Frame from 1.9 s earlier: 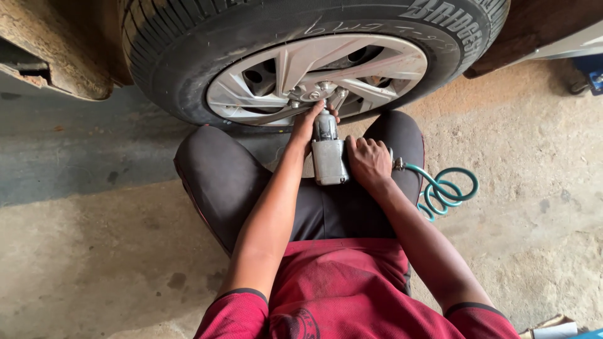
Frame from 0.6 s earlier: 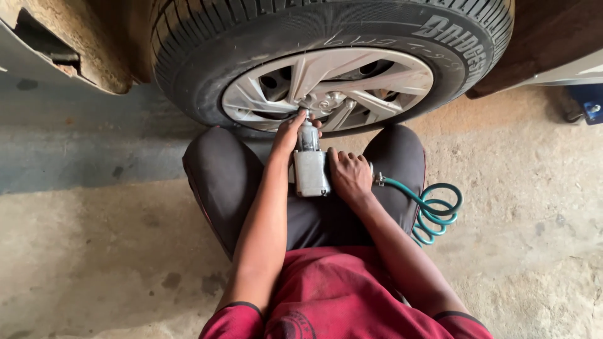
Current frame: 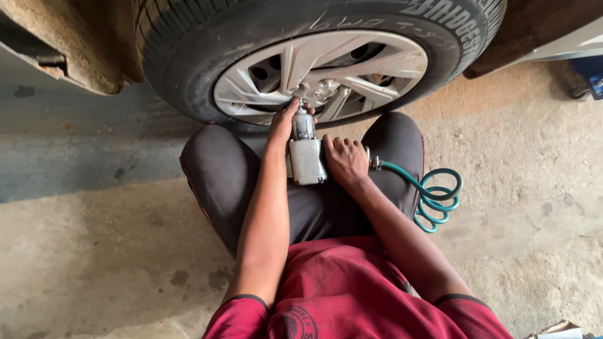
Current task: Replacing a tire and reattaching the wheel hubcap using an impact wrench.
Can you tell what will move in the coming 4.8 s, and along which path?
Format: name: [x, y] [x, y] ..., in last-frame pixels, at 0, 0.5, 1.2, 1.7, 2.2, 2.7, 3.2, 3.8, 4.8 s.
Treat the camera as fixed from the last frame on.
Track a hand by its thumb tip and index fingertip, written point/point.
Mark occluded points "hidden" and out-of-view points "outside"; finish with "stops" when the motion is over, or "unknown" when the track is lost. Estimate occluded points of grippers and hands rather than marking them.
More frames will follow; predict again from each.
silver pneumatic impact wrench with coiled hose: [306, 156] [308, 160] [346, 152] [345, 153] [345, 145] [344, 149] stops
left hand: [297, 100]/[307, 107] [295, 105]/[305, 114] [332, 97]/[343, 104] [332, 94]/[344, 102] [332, 94]/[343, 103] [321, 94]/[343, 97] [325, 92]/[342, 102] [323, 92]/[346, 102] [328, 92]/[341, 100]
right hand: [332, 151]/[332, 142] [335, 155]/[332, 145] [366, 151]/[365, 142] [366, 149]/[367, 142] [366, 151]/[365, 136] [360, 148]/[363, 140] stops

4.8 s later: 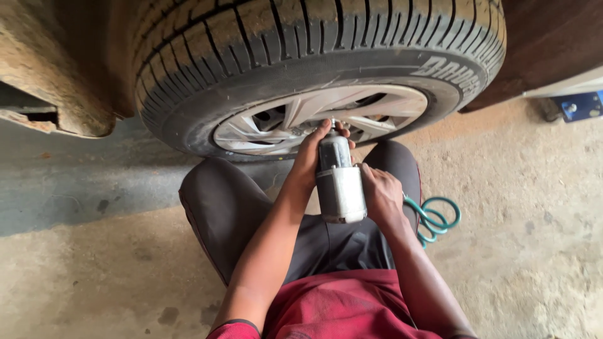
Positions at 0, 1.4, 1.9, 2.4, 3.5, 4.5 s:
silver pneumatic impact wrench with coiled hose: [340, 185] [328, 184] [329, 185] [332, 192] [305, 185] [303, 179]
left hand: [325, 121]/[338, 128] [320, 132]/[328, 138] [321, 132]/[327, 135] [316, 139]/[324, 148] [287, 125]/[302, 129] [285, 119]/[299, 127]
right hand: [357, 183]/[359, 171] [354, 181]/[350, 166] [354, 179]/[352, 169] [353, 195]/[350, 180] [330, 180]/[327, 170] [330, 178]/[325, 164]

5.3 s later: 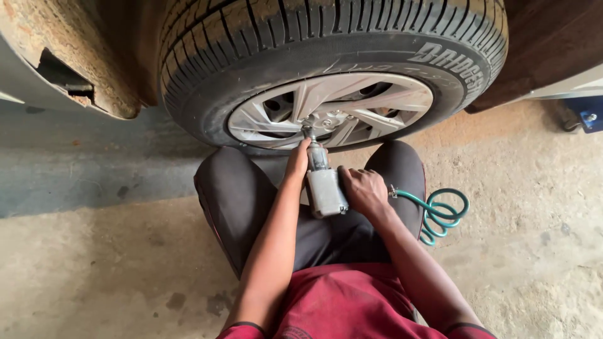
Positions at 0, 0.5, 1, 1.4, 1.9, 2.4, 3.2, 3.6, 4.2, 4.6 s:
silver pneumatic impact wrench with coiled hose: [324, 186] [320, 184] [320, 183] [345, 202] [365, 187] [367, 188] [363, 189] [357, 187] stops
left hand: [308, 138]/[321, 147] [310, 130]/[320, 136] [312, 128]/[320, 134] [328, 145]/[342, 155] [358, 131]/[366, 138] [359, 131]/[367, 138] [345, 131]/[361, 140] [344, 128]/[358, 134] stops
right hand: [349, 182]/[345, 170] [344, 178]/[343, 166] [345, 178]/[345, 169] [369, 200]/[363, 187] [386, 185]/[385, 175] [389, 184]/[390, 181] [376, 193]/[379, 180] [375, 191]/[374, 174] [381, 184]/[381, 177] [379, 184]/[377, 172]

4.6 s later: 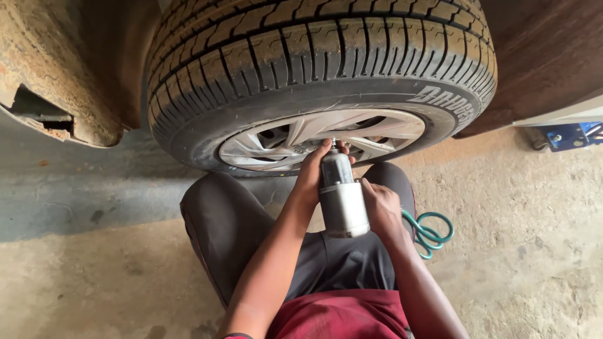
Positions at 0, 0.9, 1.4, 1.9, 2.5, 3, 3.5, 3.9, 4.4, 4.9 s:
silver pneumatic impact wrench with coiled hose: [342, 200] [350, 210] [335, 212] [336, 211] [310, 206] [307, 203] [309, 198] [310, 196] [346, 206] [353, 202]
left hand: [327, 141]/[341, 147] [330, 159]/[343, 167] [325, 159]/[333, 166] [327, 160]/[332, 165] [298, 152]/[308, 158] [300, 150]/[307, 157] [294, 145]/[310, 149] [296, 139]/[308, 145] [329, 151]/[347, 159] [342, 146]/[349, 155]
right hand: [361, 198]/[359, 186] [364, 218]/[363, 202] [360, 206]/[354, 193] [359, 205]/[354, 193] [335, 203]/[330, 186] [334, 200]/[329, 185] [334, 201]/[330, 186] [337, 195]/[334, 183] [365, 209]/[362, 193] [370, 199]/[372, 194]

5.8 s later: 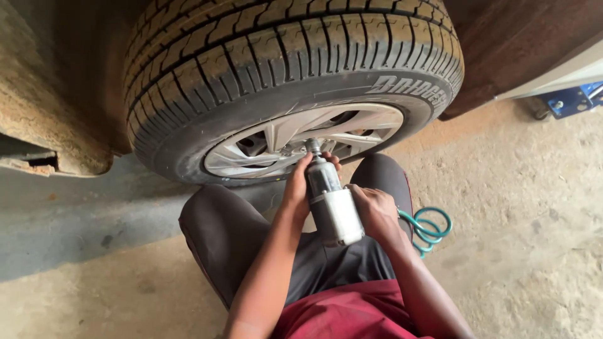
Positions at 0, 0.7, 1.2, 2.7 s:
silver pneumatic impact wrench with coiled hose: [334, 208] [323, 207] [323, 200] [421, 225]
left hand: [310, 152]/[328, 157] [307, 146]/[324, 148] [310, 141]/[324, 148] [457, 221]/[449, 220]
right hand: [352, 204]/[348, 191] [347, 207]/[349, 198] [348, 199]/[351, 191] [395, 253]/[389, 252]

